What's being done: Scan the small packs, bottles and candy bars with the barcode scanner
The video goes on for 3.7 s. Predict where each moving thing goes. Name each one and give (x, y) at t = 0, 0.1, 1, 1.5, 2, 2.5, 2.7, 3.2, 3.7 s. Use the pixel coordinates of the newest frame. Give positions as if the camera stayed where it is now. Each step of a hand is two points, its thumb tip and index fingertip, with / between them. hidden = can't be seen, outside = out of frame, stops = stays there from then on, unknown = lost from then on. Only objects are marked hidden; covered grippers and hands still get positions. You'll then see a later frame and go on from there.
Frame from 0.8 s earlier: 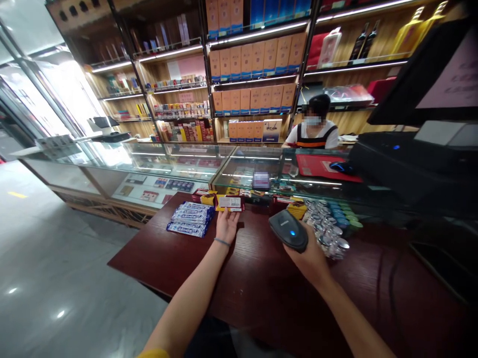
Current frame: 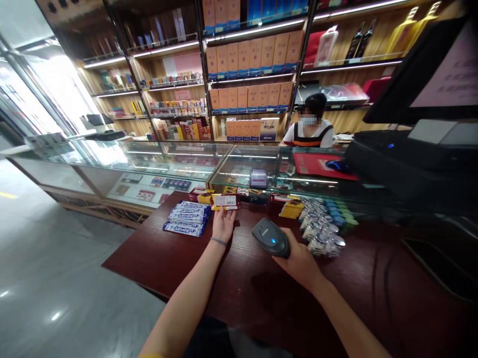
gray handheld barcode scanner: (272, 239) (272, 238) (341, 220) (350, 220) (349, 220) (321, 222) (301, 227) (290, 230) (291, 230)
yellow and red small pack: (225, 202) (225, 202) (287, 199) (294, 199) stops
yellow and red small pack: hidden hidden hidden hidden hidden (208, 192) (208, 192) (206, 193) (197, 183)
left hand: (222, 206)/(221, 202) (223, 205)/(222, 202) (285, 205)/(286, 202) (291, 207)/(293, 202) (294, 212)/(299, 203) (241, 203)/(241, 196) (212, 201)/(215, 193) (206, 203)/(210, 191) (198, 188)/(199, 182)
right hand: (274, 251)/(275, 232) (275, 250)/(275, 231) (324, 222)/(336, 220) (330, 220)/(342, 222) (329, 220)/(341, 221) (306, 228)/(317, 220) (291, 235)/(301, 224) (283, 240)/(290, 225) (282, 239)/(291, 225)

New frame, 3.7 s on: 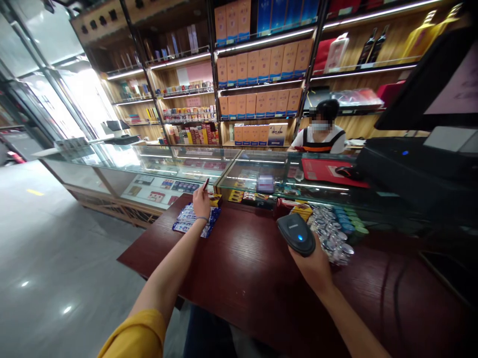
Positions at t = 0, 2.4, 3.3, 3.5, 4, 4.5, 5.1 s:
gray handheld barcode scanner: (297, 235) (352, 227) (354, 228) (341, 230) (313, 232) (290, 241) (292, 239)
yellow and red small pack: (206, 186) (305, 203) (303, 208) stops
blue and white candy bar: hidden hidden hidden hidden hidden (199, 226) (196, 213)
left hand: (206, 191)/(207, 185) (301, 209)/(301, 204) (299, 218)/(308, 205) (279, 211)/(283, 197) (210, 215)/(212, 204) (198, 226)/(205, 216) (203, 216)/(208, 205)
right hand: (288, 243)/(298, 230) (334, 229)/(350, 225) (335, 228)/(352, 226) unknown

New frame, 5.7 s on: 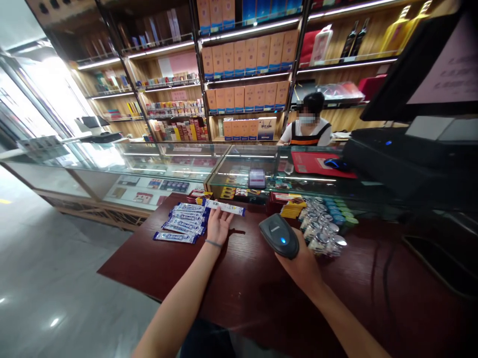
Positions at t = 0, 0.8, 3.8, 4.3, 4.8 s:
gray handheld barcode scanner: (279, 236) (269, 242) hidden hidden (311, 229)
blue and white candy bar: (226, 208) (234, 212) (280, 220) (275, 218) (275, 218)
left hand: (220, 205)/(220, 201) (230, 213)/(232, 209) (267, 230)/(272, 219) (184, 233)/(193, 222) (183, 230)/(192, 225)
right hand: (277, 247)/(282, 228) (273, 255)/(272, 231) unknown

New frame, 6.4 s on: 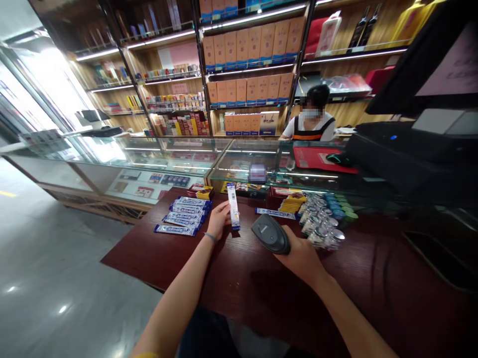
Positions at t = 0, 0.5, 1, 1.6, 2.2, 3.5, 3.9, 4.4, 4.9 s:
gray handheld barcode scanner: (270, 235) (303, 219) (327, 216) (335, 215) (333, 216) (261, 247) (260, 246) (268, 238) (274, 227)
blue and white candy bar: (233, 206) (243, 205) (274, 225) (282, 215) (277, 216) stops
blue and white candy bar: (176, 230) (176, 230) (176, 230) (176, 230) (176, 230) (176, 230) (181, 238) (210, 216) (246, 210)
left hand: (234, 204)/(234, 202) (241, 213)/(243, 206) (261, 224)/(269, 220) (275, 219)/(278, 218) (282, 229)/(282, 222) (177, 238)/(182, 228) (178, 237)/(182, 233) (209, 212)/(213, 210) (248, 206)/(247, 204)
right hand: (274, 246)/(274, 232) (292, 229)/(304, 217) (311, 222)/(325, 214) (318, 219)/(335, 211) (315, 220)/(329, 213) (265, 253)/(264, 239) (264, 253)/(263, 238) (271, 247)/(272, 231) (279, 239)/(280, 222)

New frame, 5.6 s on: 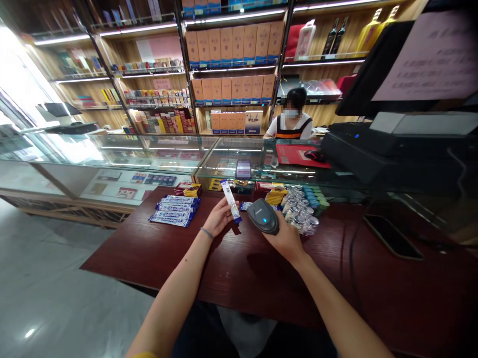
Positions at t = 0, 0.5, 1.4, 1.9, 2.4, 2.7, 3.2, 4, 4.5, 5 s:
gray handheld barcode scanner: (264, 217) (297, 204) (308, 202) (304, 204) (287, 208) (265, 216) (252, 226) (255, 225) (262, 220) (262, 216)
blue and white candy bar: (231, 201) (257, 202) (275, 209) (276, 209) (254, 214) stops
blue and white candy bar: (169, 220) (169, 220) (169, 220) (169, 220) (169, 220) (169, 220) (169, 220) (183, 224) (202, 202) (234, 205)
left hand: (234, 205)/(234, 198) (247, 212)/(247, 205) (255, 213)/(262, 210) (255, 213)/(262, 209) (234, 213)/(237, 203) (194, 220)/(197, 208) (171, 227)/(175, 218) (174, 228)/(179, 224) (201, 198)/(203, 199) (233, 199)/(234, 199)
right hand: (264, 227)/(268, 216) (287, 211)/(299, 202) (294, 209)/(310, 199) (292, 209)/(305, 200) (278, 216)/(287, 208) (260, 227)/(267, 215) (251, 237)/(255, 222) (253, 236)/(257, 220) (260, 230)/(265, 216) (264, 228)/(266, 213)

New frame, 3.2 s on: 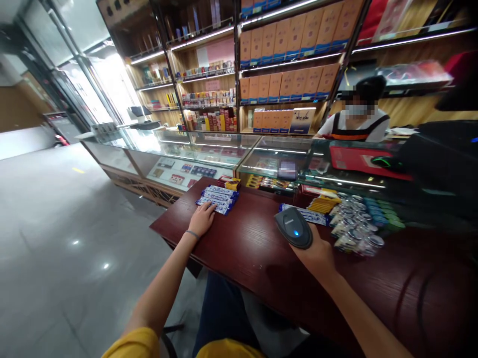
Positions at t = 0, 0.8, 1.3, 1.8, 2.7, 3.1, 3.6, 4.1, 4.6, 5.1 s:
gray handheld barcode scanner: (294, 228) (297, 227) (307, 224) (306, 220) (342, 214) (352, 214) (366, 215) (361, 214) (334, 217) (310, 222)
blue and white candy bar: (216, 209) (226, 211) (246, 194) (276, 203) (286, 196) (310, 211) (316, 217) (308, 216) stops
left hand: (213, 212)/(217, 205) (217, 214)/(221, 211) (244, 191)/(244, 192) (275, 197)/(275, 197) (279, 204)/(281, 195) (291, 219)/(299, 216) (300, 222)/(307, 220) (298, 221)/(307, 218) (257, 209)/(262, 203) (220, 213)/(223, 207)
right hand: (292, 238)/(298, 224) (294, 238)/(301, 223) (303, 233)/(311, 220) (307, 233)/(311, 218) (330, 221)/(345, 212) unknown

